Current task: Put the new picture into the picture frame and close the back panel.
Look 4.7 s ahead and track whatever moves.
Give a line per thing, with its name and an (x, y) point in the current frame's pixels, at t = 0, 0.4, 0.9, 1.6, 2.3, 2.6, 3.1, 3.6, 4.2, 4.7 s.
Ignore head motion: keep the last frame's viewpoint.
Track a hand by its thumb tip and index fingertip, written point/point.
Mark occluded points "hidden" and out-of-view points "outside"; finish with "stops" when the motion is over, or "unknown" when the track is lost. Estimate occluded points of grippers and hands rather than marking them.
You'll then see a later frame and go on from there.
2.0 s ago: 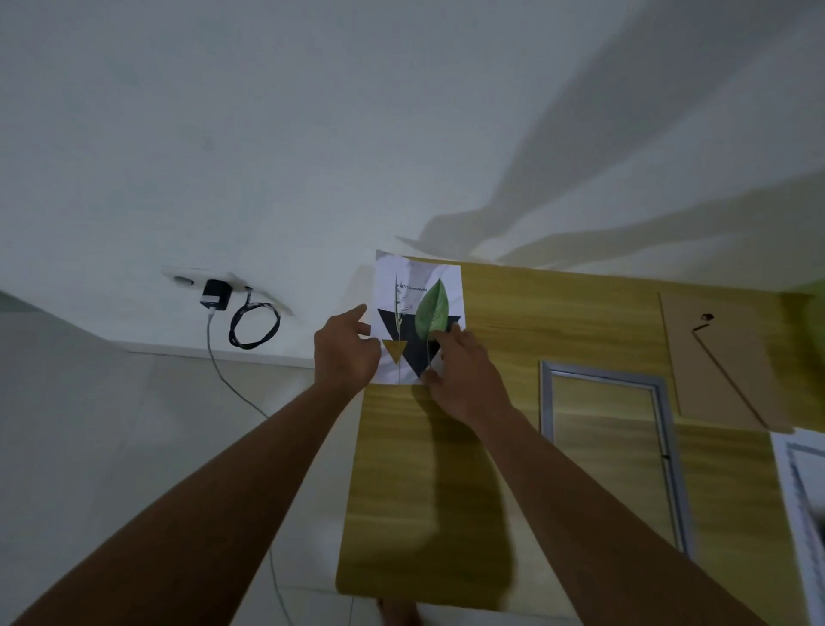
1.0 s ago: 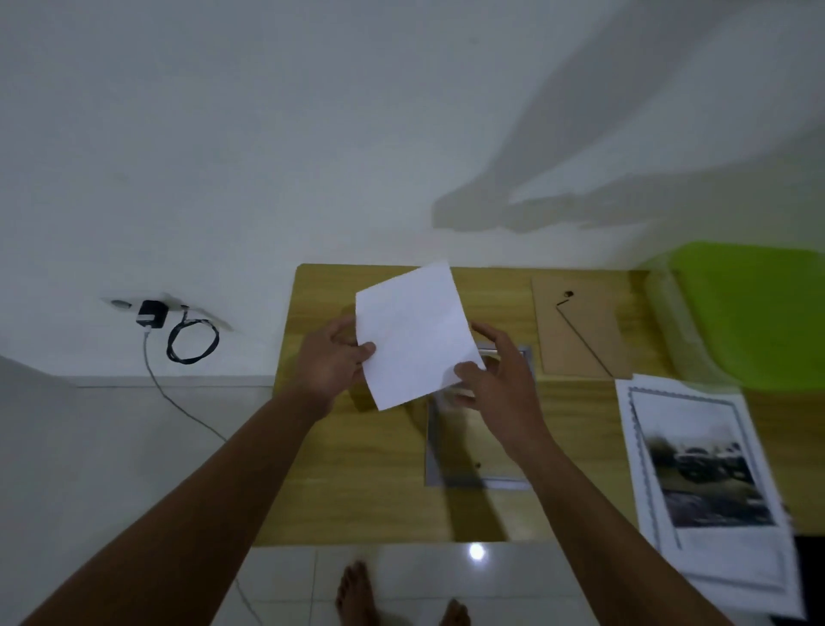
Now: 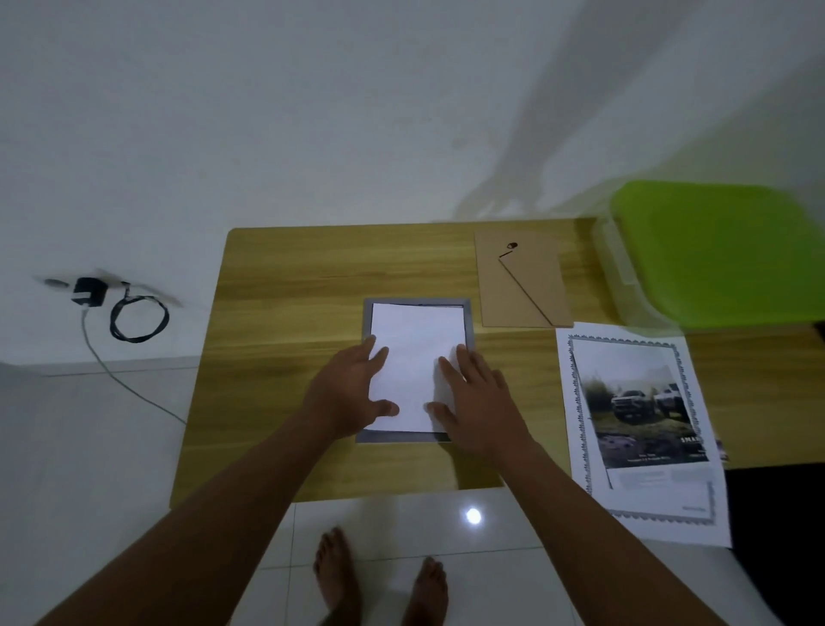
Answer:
brown back panel: (522, 279) (522, 279) (522, 279) (518, 245) (419, 337) (419, 363) stops
left hand: (400, 408)/(383, 343) (406, 418)/(382, 365) (366, 386)/(360, 333) (363, 389)/(363, 329) stops
right hand: (430, 399)/(444, 353) (437, 397)/(445, 353) (480, 320)/(497, 295) (513, 250)/(543, 239) (416, 341)/(444, 325) (416, 364)/(443, 350) (386, 363)/(419, 346) (375, 359)/(422, 333) (390, 351)/(418, 342) (432, 331)/(426, 305)

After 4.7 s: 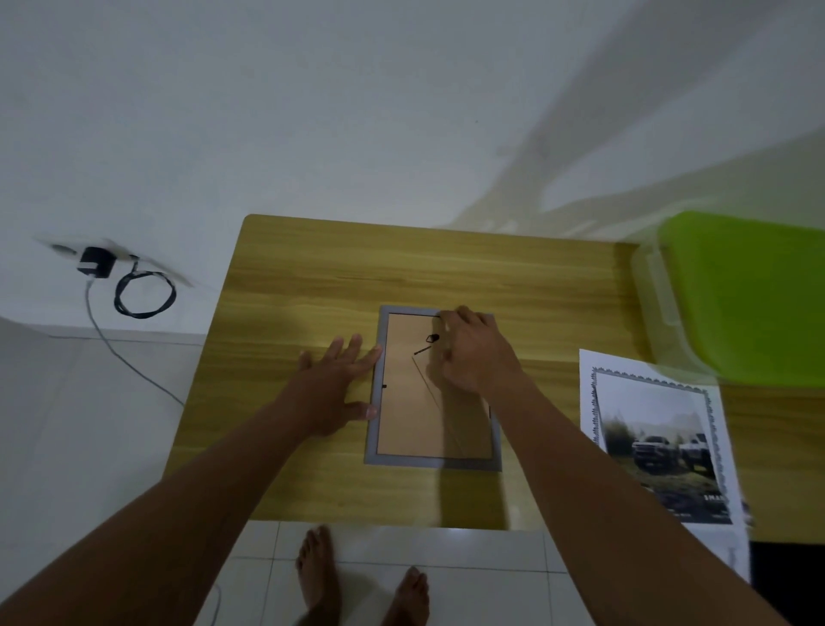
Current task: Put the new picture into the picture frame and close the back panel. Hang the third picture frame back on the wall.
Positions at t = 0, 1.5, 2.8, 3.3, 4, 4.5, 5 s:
leaf art print: hidden hidden hidden (531, 290) outside hidden hidden
small white picture frame: (434, 386) (434, 386) (480, 331) (532, 298) outside hidden hidden
brown back panel: (434, 386) (434, 386) (481, 330) hidden hidden hidden hidden
left hand: (376, 408)/(379, 339) (378, 404)/(366, 343) (432, 389)/(427, 285) (565, 444)/(562, 351) (640, 128)/outside unknown
right hand: (451, 352)/(446, 321) (479, 400)/(483, 394) (490, 294)/(489, 285) (597, 300)/(596, 236) outside unknown

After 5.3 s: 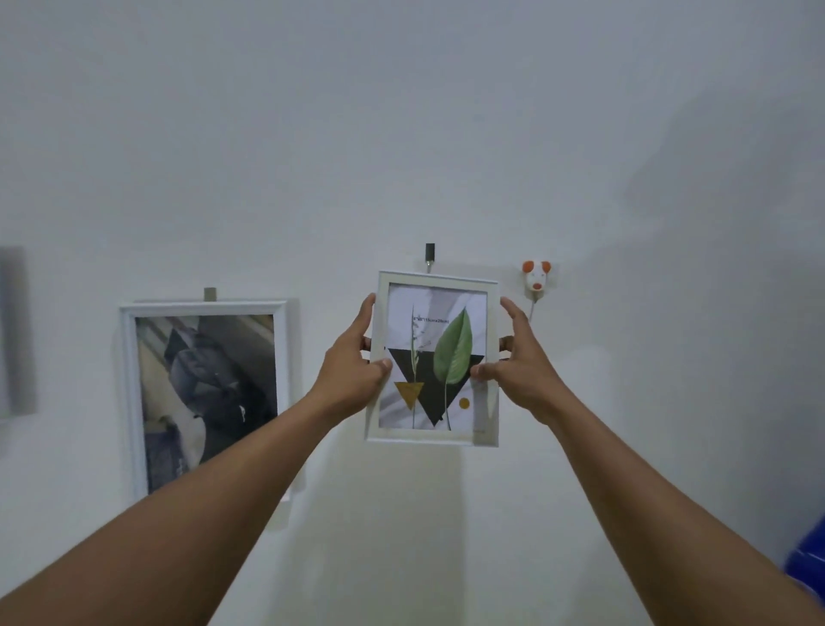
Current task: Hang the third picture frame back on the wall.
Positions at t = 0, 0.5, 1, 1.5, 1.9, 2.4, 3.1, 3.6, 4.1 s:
leaf art print: (433, 359) (436, 321) stops
small white picture frame: (433, 359) (428, 325) (418, 321) (418, 324) (414, 323) (414, 323) (414, 325) (412, 324) (408, 324)
left hand: (392, 357)/(375, 288) (392, 323)/(379, 259) (390, 322)/(377, 262) (395, 325)/(376, 268) (394, 321)/(374, 268) (397, 321)/(371, 269) (399, 318)/(371, 273) (399, 319)/(377, 277) (383, 320)/(371, 274)
right hand: (472, 371)/(498, 298) (470, 331)/(492, 260) (463, 325)/(488, 260) (464, 325)/(491, 262) (462, 324)/(490, 267) (466, 322)/(490, 278) (465, 322)/(492, 284) (469, 323)/(492, 287) (469, 328)/(489, 288)

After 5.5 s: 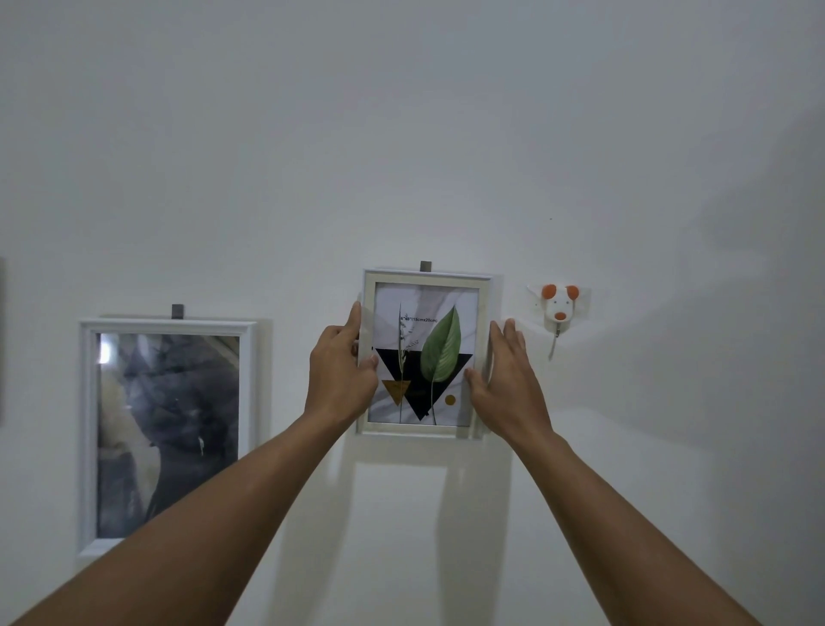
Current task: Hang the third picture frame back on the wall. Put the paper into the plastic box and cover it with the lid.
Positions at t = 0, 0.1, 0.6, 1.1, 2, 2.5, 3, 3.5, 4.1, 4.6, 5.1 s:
left hand: (371, 351)/(355, 296) (373, 351)/(355, 296) (378, 351)/(356, 298) (374, 346)/(332, 313) outside outside outside outside outside outside outside
right hand: (471, 363)/(498, 319) (472, 361)/(498, 319) (475, 356)/(499, 318) (479, 356)/(512, 321) outside outside outside outside outside outside outside

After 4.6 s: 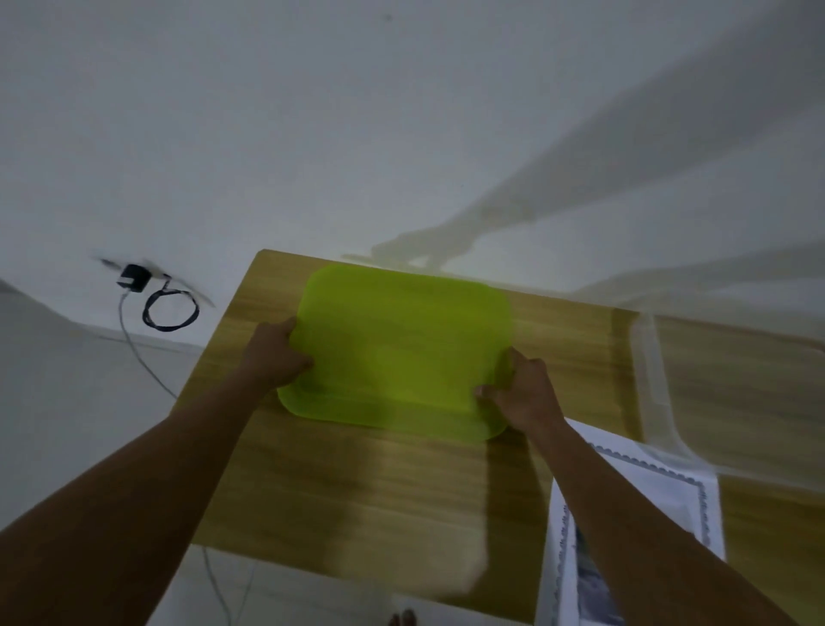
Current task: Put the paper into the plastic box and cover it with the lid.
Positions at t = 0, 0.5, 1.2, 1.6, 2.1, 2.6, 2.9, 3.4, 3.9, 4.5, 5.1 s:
stack of printed papers: (625, 549) (625, 549) (622, 569) (617, 577) (610, 585) (650, 624) (702, 609) (808, 512) (810, 412) (735, 396) (754, 412)
left hand: (314, 361)/(304, 323) (465, 458)/(451, 433) (599, 583)/(572, 517) (607, 581)/(574, 514) (589, 583)/(559, 515) (620, 608)/(615, 519) (690, 598)/(712, 505) (799, 488)/(774, 388) (777, 430)/(708, 356) (735, 474)/(660, 339) (743, 452)/(675, 331)
right hand: (466, 393)/(491, 366) (587, 463)/(610, 419) (696, 618)/(706, 556) (698, 591)/(729, 538) (688, 582)/(721, 530) outside/(804, 544) outside outside outside/(816, 275) (746, 338)/(700, 304) (740, 377)/(718, 336)

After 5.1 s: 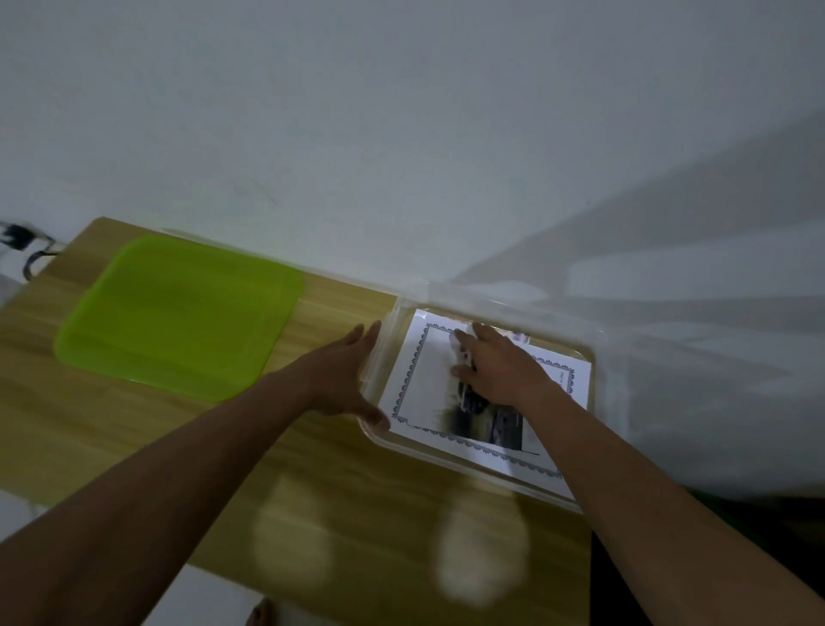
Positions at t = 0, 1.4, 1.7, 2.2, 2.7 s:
green plastic lid: (181, 316) (173, 314) (199, 317) (378, 381) (489, 389)
left hand: (389, 426)/(380, 314) (67, 305)/(72, 263) (79, 303)/(95, 245) (262, 360)/(263, 294) (396, 375)/(381, 332)
right hand: (454, 365)/(457, 327) (220, 348)/(275, 312) (249, 354)/(314, 310) (478, 424)/(515, 390) (584, 428)/(624, 402)

